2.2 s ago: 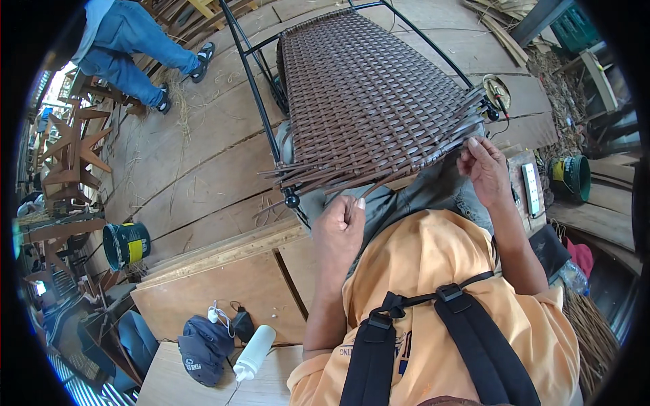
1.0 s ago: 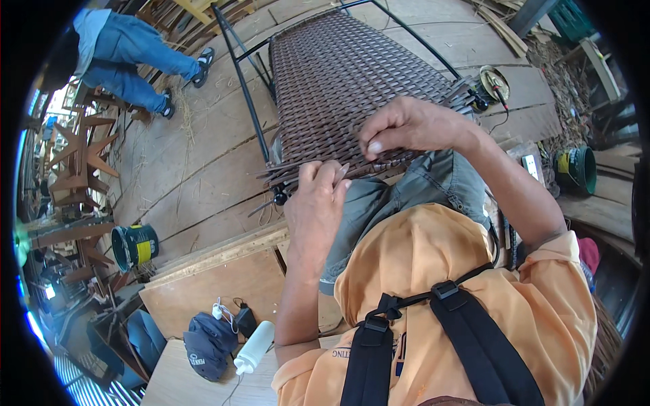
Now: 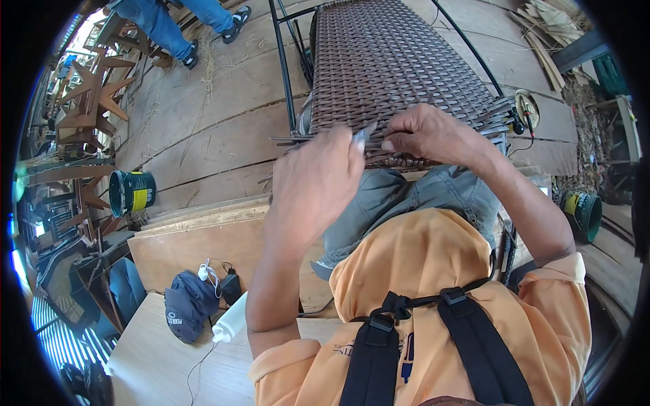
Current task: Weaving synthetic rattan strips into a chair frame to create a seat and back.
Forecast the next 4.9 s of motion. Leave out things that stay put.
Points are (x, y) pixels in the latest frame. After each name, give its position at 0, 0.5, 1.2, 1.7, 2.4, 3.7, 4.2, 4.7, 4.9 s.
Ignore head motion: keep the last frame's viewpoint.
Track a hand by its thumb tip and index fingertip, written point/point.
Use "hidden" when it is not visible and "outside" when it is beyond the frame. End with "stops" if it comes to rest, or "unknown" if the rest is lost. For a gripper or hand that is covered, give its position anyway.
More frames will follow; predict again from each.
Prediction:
small metal-bladed weaving tool: (363, 136) (372, 161) (382, 159) (375, 164) (382, 167) (378, 169) (358, 177) stops
black metal chair frame with brown rattan weave: (386, 76) (386, 80) (388, 86) stops
short brown rattan strip: (386, 148) (389, 157) (403, 157) (401, 158) (401, 161) (393, 163) (403, 163) (401, 166) (393, 164)
left hand: (360, 145)/(340, 153) (367, 168)/(352, 175) (369, 167)/(354, 172) (372, 174)/(352, 180) (381, 173)/(360, 181) (382, 177)/(366, 180) (366, 177)/(351, 184) (371, 178)/(359, 188) (370, 173)/(359, 185)
right hand: (385, 147)/(393, 150) (397, 150)/(408, 151) (409, 151)/(422, 150) (408, 150)/(419, 152) (413, 151)/(419, 152) (399, 154)/(408, 147) (415, 164)/(414, 151) (425, 180)/(408, 163) (427, 182)/(406, 163)

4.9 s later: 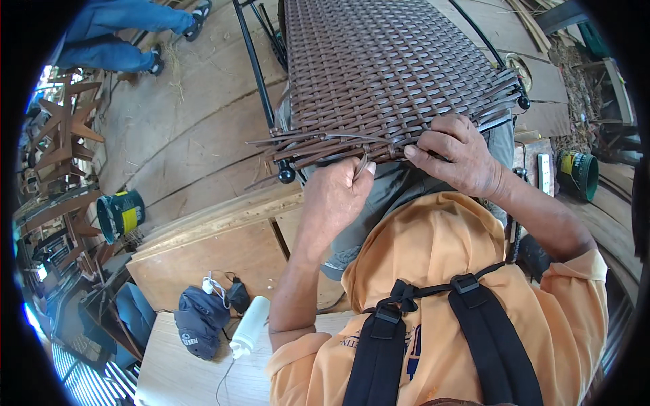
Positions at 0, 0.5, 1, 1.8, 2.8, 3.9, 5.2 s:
small metal-bladed weaving tool: (361, 167) (368, 149) hidden hidden (406, 166) (419, 156) (413, 157)
black metal chair frame with brown rattan weave: (378, 69) (386, 60) (386, 60) (386, 60) (377, 56) (373, 68) (373, 64)
short brown rattan strip: hidden hidden hidden (498, 187) (438, 62) (433, 62) (441, 142)
left hand: (370, 166)/(359, 179) (367, 145)/(348, 132) (352, 159)/(338, 163) (336, 174)/(316, 152) (406, 181)/(405, 187) (417, 176)/(410, 196) (414, 177)/(390, 180)
right hand: (435, 169)/(411, 152) (479, 156)/(477, 150) (503, 161)/(495, 161) (502, 196)/(503, 191) (452, 77)/(452, 66) (446, 76)/(447, 67) (453, 139)/(463, 134)

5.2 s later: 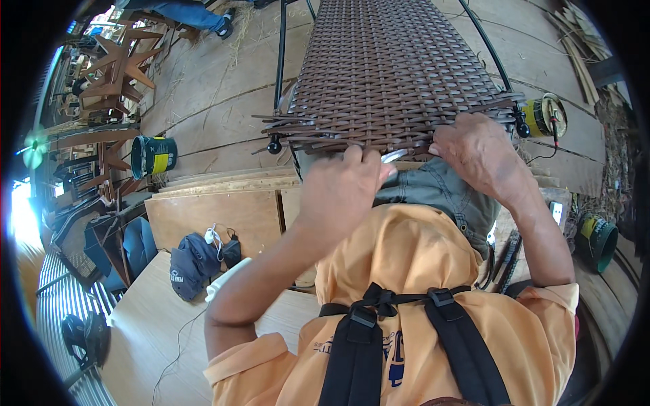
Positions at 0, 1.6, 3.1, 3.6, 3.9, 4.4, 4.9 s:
small metal-bladed weaving tool: (391, 157) (384, 162) (387, 147) (352, 150) (311, 153) (332, 152) (337, 140)
black metal chair frame with brown rattan weave: (384, 71) (386, 77) (399, 67) (411, 72) (401, 67) (383, 64) (386, 63)
short brown rattan strip: (424, 150) (414, 153) (455, 147) (437, 142) (413, 146) (430, 147) (435, 130)
left hand: (388, 176)/(364, 172) (368, 180)/(354, 180) (392, 160)/(368, 161) (360, 157)/(346, 162) (330, 157)/(315, 164) (347, 158)/(328, 163) (356, 144)/(348, 146)
right hand: (437, 150)/(449, 148) (433, 154)/(445, 151) (479, 139)/(484, 141) (458, 142)/(464, 142) (432, 144)/(445, 147) (447, 147)/(454, 146) (453, 130)/(460, 133)

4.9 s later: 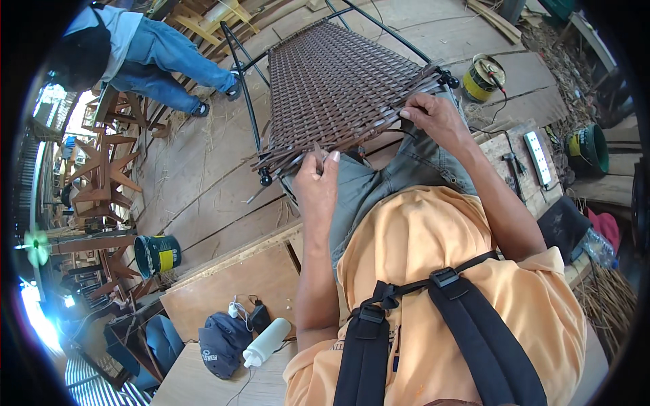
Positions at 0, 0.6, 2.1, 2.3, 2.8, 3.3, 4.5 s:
small metal-bladed weaving tool: (319, 158) (322, 138) (343, 171) (345, 165) (334, 164) (334, 161) (340, 156)
short brown rattan strip: (391, 120) (393, 108) (357, 156) (366, 121) (365, 120) (359, 124) (359, 148)
left hand: (335, 155)/(329, 161) (336, 142)/(329, 157) (351, 169)/(345, 171) (345, 176)/(336, 179) (331, 176)/(323, 182) (333, 170)/(321, 178) (346, 162)/(324, 167)
right hand: (404, 111)/(411, 112) (406, 102)/(409, 107) (366, 151)/(359, 146) (368, 125)/(367, 131) (371, 128)/(368, 134) (365, 131)/(365, 134) (372, 148)/(375, 140)

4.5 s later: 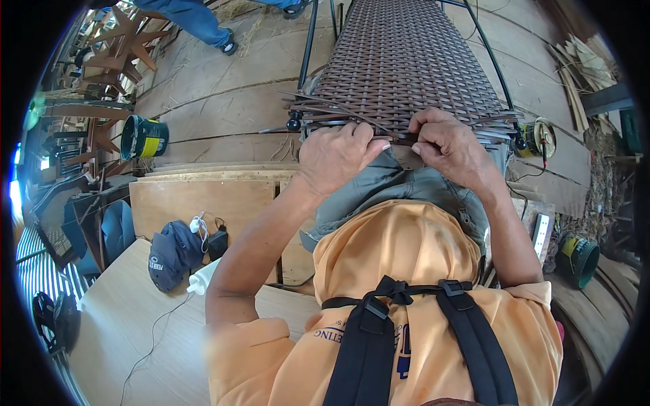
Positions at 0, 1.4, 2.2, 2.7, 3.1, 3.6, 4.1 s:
small metal-bladed weaving tool: (382, 139) (377, 147) (379, 144) (381, 142) (385, 142) (371, 155) (374, 146)
short brown rattan strip: (406, 143) (401, 145) hidden hidden hidden (385, 144) (397, 147)
left hand: (384, 147)/(361, 141) (368, 156)/(354, 162) (370, 151)/(358, 155) (371, 151)/(355, 154) (373, 154)/(361, 151) (368, 165)/(356, 166) (365, 157)/(352, 162)
right hand: (419, 151)/(426, 146) (414, 154)/(412, 138) (412, 152)/(412, 142) (414, 152)/(412, 141) (412, 154)/(414, 145) (399, 149)/(403, 139) (413, 151)/(418, 144)

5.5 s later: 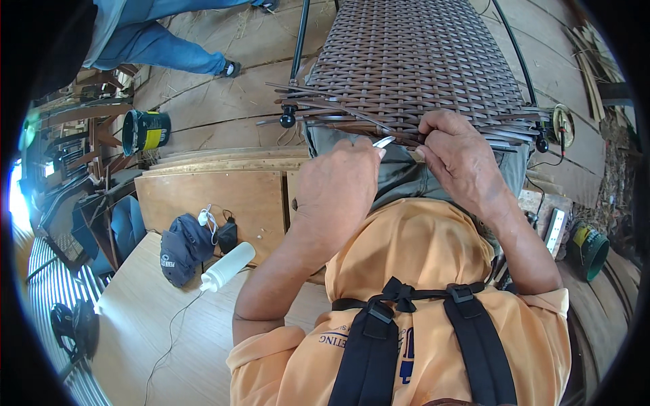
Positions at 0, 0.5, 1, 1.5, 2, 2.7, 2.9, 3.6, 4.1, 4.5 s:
small metal-bladed weaving tool: (383, 143) (383, 142) (388, 147) (389, 144) (396, 183) (384, 146) (380, 143) (357, 142) (359, 110) (359, 107)
black metal chair frame with brown rattan weave: (411, 63) (414, 62) (407, 64) (403, 70) (400, 67) (404, 64) (408, 66) (410, 57) (435, 57) (435, 57)
left hand: (378, 155)/(360, 160) (378, 150)/(359, 148) (382, 159)/(372, 151) (384, 157)/(370, 150) (384, 184)/(369, 187) (378, 158)/(361, 164) (372, 155)/(354, 162) (372, 144)/(364, 132) (373, 120)/(361, 124) (373, 117)/(354, 130)
right hand: (426, 155)/(436, 150) (427, 157)/(432, 155) (429, 161)/(432, 154) (432, 157)/(439, 156) (422, 149)/(425, 140) (429, 152)/(438, 144) (426, 152)/(430, 144) (412, 146)/(420, 133) (510, 156)/(502, 153) (478, 138)/(472, 136)

